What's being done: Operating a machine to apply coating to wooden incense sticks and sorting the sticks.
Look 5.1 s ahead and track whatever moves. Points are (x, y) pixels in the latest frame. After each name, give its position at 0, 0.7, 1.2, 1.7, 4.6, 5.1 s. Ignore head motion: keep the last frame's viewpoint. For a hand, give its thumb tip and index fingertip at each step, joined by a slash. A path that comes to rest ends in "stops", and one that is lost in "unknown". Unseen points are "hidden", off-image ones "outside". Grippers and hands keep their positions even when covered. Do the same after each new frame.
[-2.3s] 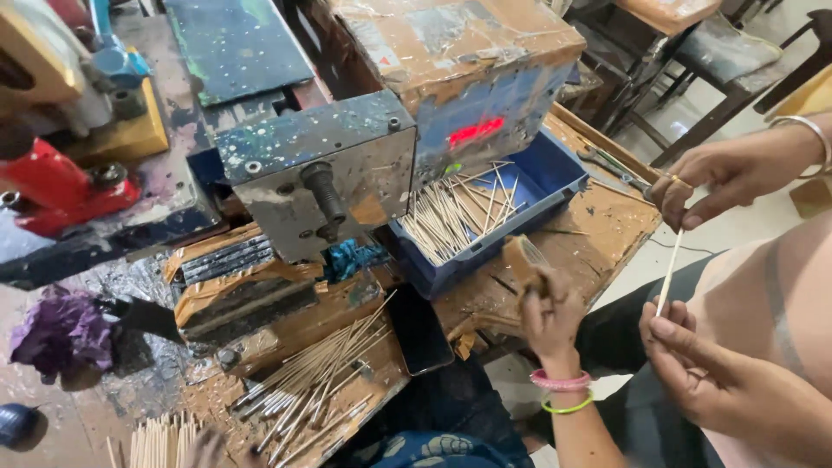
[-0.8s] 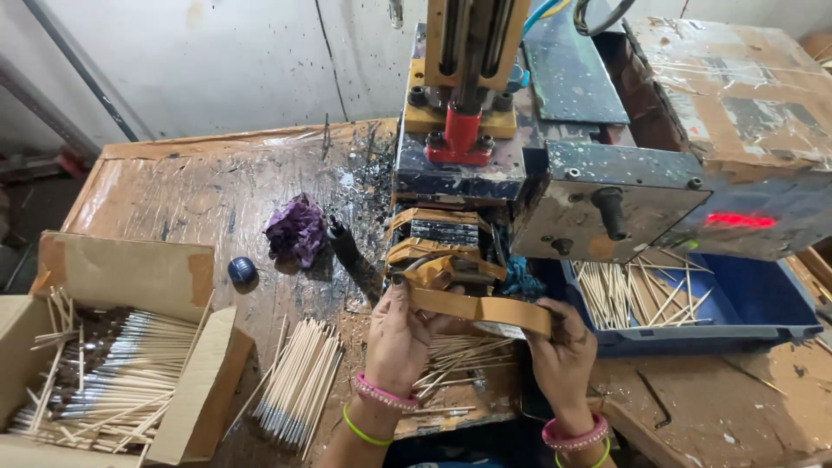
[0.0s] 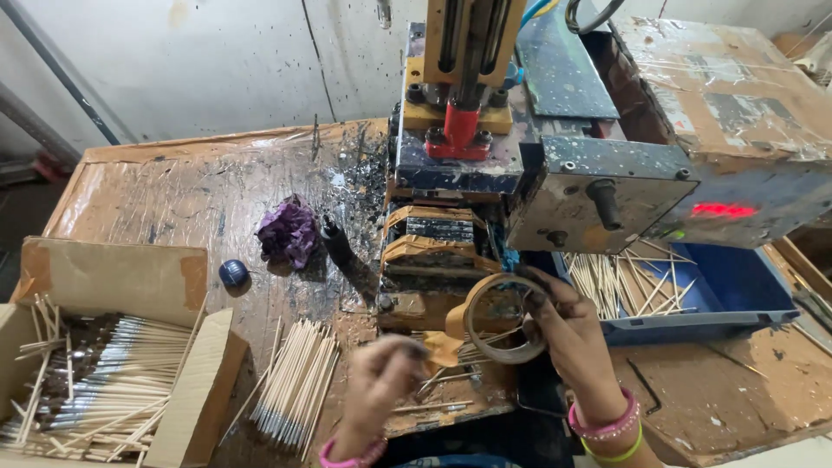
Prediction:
roll of brown tape: (501, 319) (485, 314) (572, 276) hidden (705, 402) (705, 402)
crumpled strip of brown tape: (439, 348) (388, 348) (354, 264) (343, 241) hidden hidden
bundle of wooden sticks: (295, 382) (295, 382) (295, 382) (295, 382) (295, 382) (348, 368)
left hand: (416, 355)/(427, 354) (432, 296)/(439, 280) (383, 237)/(395, 235) (392, 190)/(412, 191) unknown
right hand: (539, 300)/(525, 273) (477, 365)/(496, 300) (563, 262)/(559, 264) (568, 228)/(561, 216) (613, 325)/(635, 299) (610, 280)/(672, 244)

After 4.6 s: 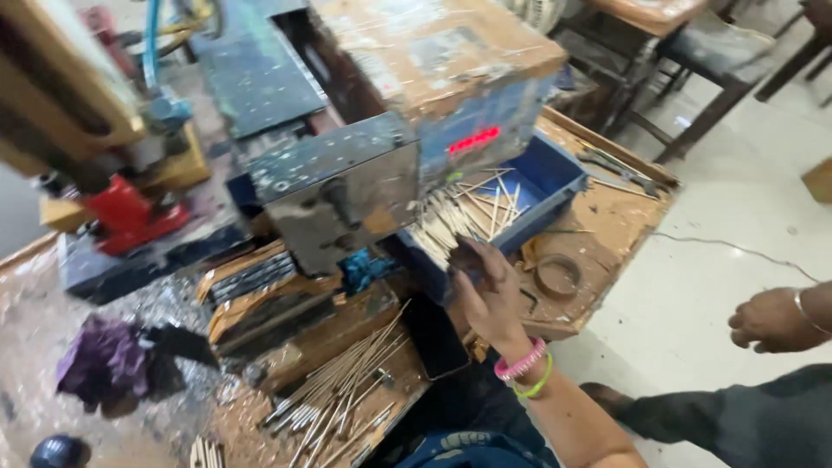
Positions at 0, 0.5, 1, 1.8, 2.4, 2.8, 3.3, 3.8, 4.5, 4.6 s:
bundle of wooden sticks: (205, 454) (244, 435) (284, 415) (112, 284) (119, 280) (109, 289) (267, 369) (150, 368) (94, 310) (109, 280)
single wooden stick: hidden hidden (352, 364) (249, 270) (253, 268) (256, 266) hidden hidden hidden hidden
single wooden stick: hidden hidden hidden hidden hidden hidden hidden (281, 330) (256, 276) (253, 264)
right hand: (458, 274)/(464, 242) (438, 235)/(466, 182) (421, 326)/(403, 304) (319, 266)/(285, 254) (323, 267)/(332, 265) (310, 253)/(297, 240) (393, 310)/(381, 283) (334, 291)/(325, 285) (331, 254)/(296, 247) (323, 251)/(302, 242)

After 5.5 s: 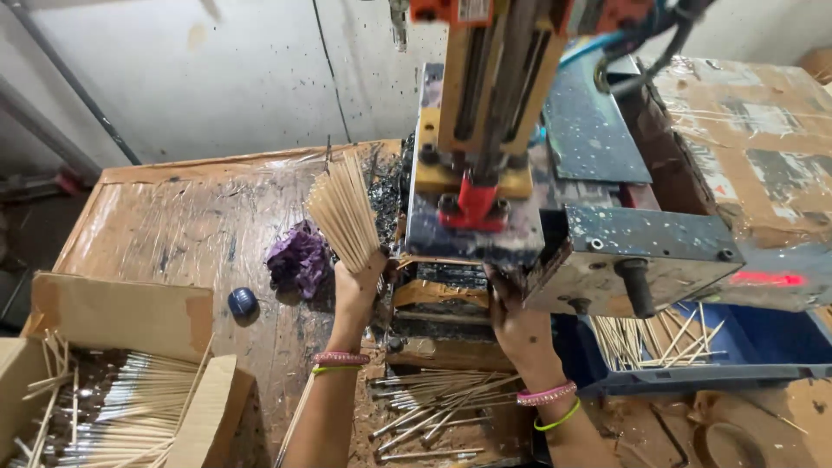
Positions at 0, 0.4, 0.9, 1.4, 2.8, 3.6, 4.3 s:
bundle of wooden sticks: (346, 214) (353, 207) (286, 309) (333, 269) (410, 349) (347, 212) (299, 283)
single wooden stick: (442, 260) (490, 290) (550, 327) hidden hidden hidden hidden
single wooden stick: hidden hidden hidden hidden (476, 342) (437, 258) (606, 330)
left hand: (379, 252)/(384, 259) (384, 248)/(385, 253) (331, 333)/(330, 335) (371, 316)/(374, 297) (413, 367)/(415, 344) (384, 249)/(385, 247) (349, 302)/(353, 315)
right hand: (500, 292)/(487, 267) (510, 270)/(514, 260) (602, 361)/(603, 346) (486, 311)/(478, 297) (546, 358)/(540, 331) (499, 293)/(482, 257) (601, 325)/(602, 312)

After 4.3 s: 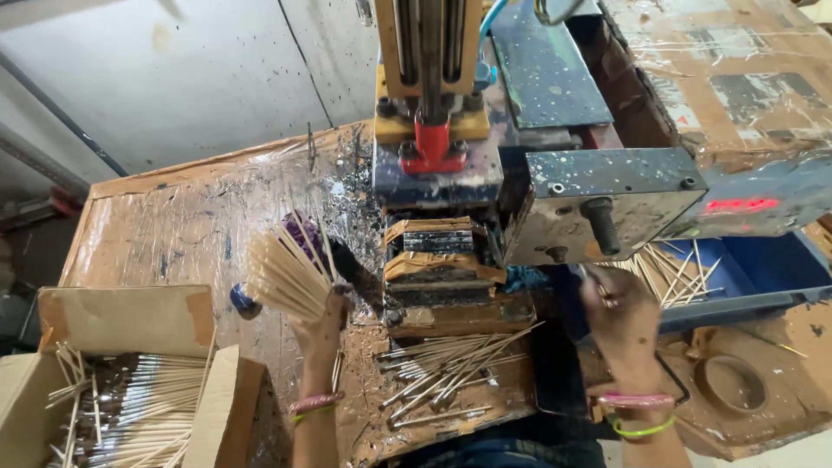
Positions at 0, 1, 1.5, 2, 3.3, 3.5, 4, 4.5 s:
bundle of wooden sticks: (289, 276) (326, 194) (321, 199) (357, 324) (322, 198) (311, 241) (400, 318) (333, 196)
single wooden stick: hidden hidden hidden (422, 301) (448, 251) (452, 243) hidden hidden
single wooden stick: hidden hidden hidden hidden hidden hidden (451, 327) (423, 231)
left hand: (341, 288)/(348, 300) (367, 227)/(369, 226) (366, 231)/(365, 233) (387, 349)/(380, 344) (363, 229)/(363, 231) (351, 264)/(342, 267) (413, 350)/(409, 349) (373, 229)/(371, 227)
right hand: (590, 279)/(590, 266) (488, 260)/(466, 223) (476, 235)/(476, 226) (565, 313)/(565, 286) (486, 239)/(486, 230) (521, 271)/(522, 261) (496, 311)/(487, 302) (484, 247)/(467, 226)

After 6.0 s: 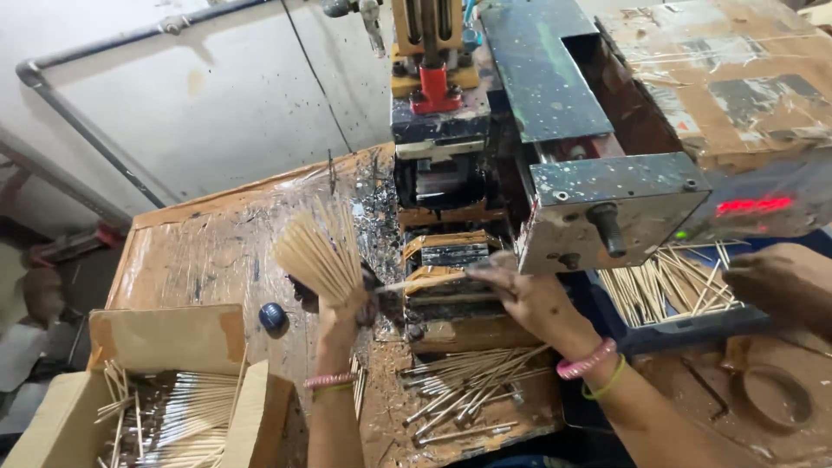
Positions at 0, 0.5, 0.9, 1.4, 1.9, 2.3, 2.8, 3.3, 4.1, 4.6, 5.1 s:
bundle of wooden sticks: (320, 255) (340, 223) (343, 226) (404, 326) (335, 216) (343, 217) (311, 270) (360, 296) (344, 221) (372, 296) (406, 358)
single wooden stick: (422, 281) (434, 251) hidden hidden hidden hidden hidden hidden hidden hidden hidden
single wooden stick: hidden hidden hidden (457, 328) (430, 244) (437, 250) hidden hidden hidden hidden hidden
single wooden stick: hidden hidden hidden hidden hidden hidden hidden (456, 324) (433, 246) (448, 257) hidden
left hand: (366, 285)/(358, 277) (381, 252)/(380, 246) (380, 257)/(377, 250) (409, 356)/(410, 338) (375, 252)/(369, 248) (378, 252)/(377, 249) (357, 292)/(352, 291) (388, 337)/(395, 316) (382, 251)/(383, 250) (393, 315)/(392, 309) (419, 373)/(426, 356)
right hand: (484, 290)/(473, 276) (502, 277)/(484, 248) (500, 265)/(498, 256) (529, 336)/(523, 310) (488, 256)/(469, 240) (502, 273)/(484, 246) (497, 298)/(486, 279) (493, 324)/(485, 315) (497, 265)/(478, 241) (513, 280)/(497, 255) (501, 342)/(491, 323)

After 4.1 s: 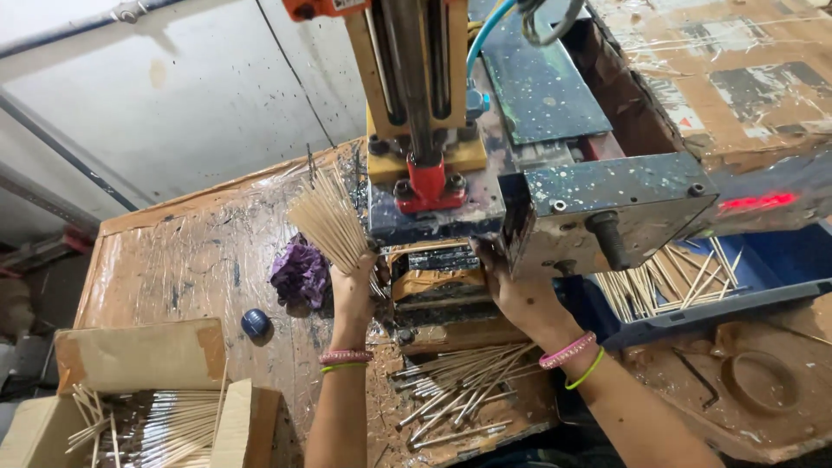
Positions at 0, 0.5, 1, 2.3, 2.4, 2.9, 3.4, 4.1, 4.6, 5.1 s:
bundle of wooden sticks: (330, 224) (364, 299) (402, 365) (308, 261) (306, 253) (321, 231) (325, 235) (324, 273) (412, 355) (331, 232)
single wooden stick: (426, 247) (443, 260) hidden hidden hidden hidden hidden hidden hidden hidden
single wooden stick: hidden hidden (470, 353) (417, 276) (413, 269) (427, 255) (429, 253) hidden hidden hidden
single wooden stick: hidden hidden hidden hidden hidden hidden hidden hidden (481, 354) (427, 254)
left hand: (372, 253)/(373, 253) (386, 318)/(385, 312) (417, 380)/(423, 363) (363, 275)/(359, 276) (364, 266)/(354, 268) (371, 257)/(365, 259) (373, 255)/(370, 256) (369, 289)/(373, 295) (425, 386)/(427, 353) (369, 267)/(364, 260)
right hand: (494, 266)/(474, 241) (511, 281)/(494, 255) (502, 346)/(490, 327) (483, 282)/(463, 267) (478, 273)/(458, 256) (506, 282)/(478, 247) (499, 276)/(477, 249) (499, 283)/(510, 267) (509, 351)/(501, 337) (488, 271)/(468, 254)

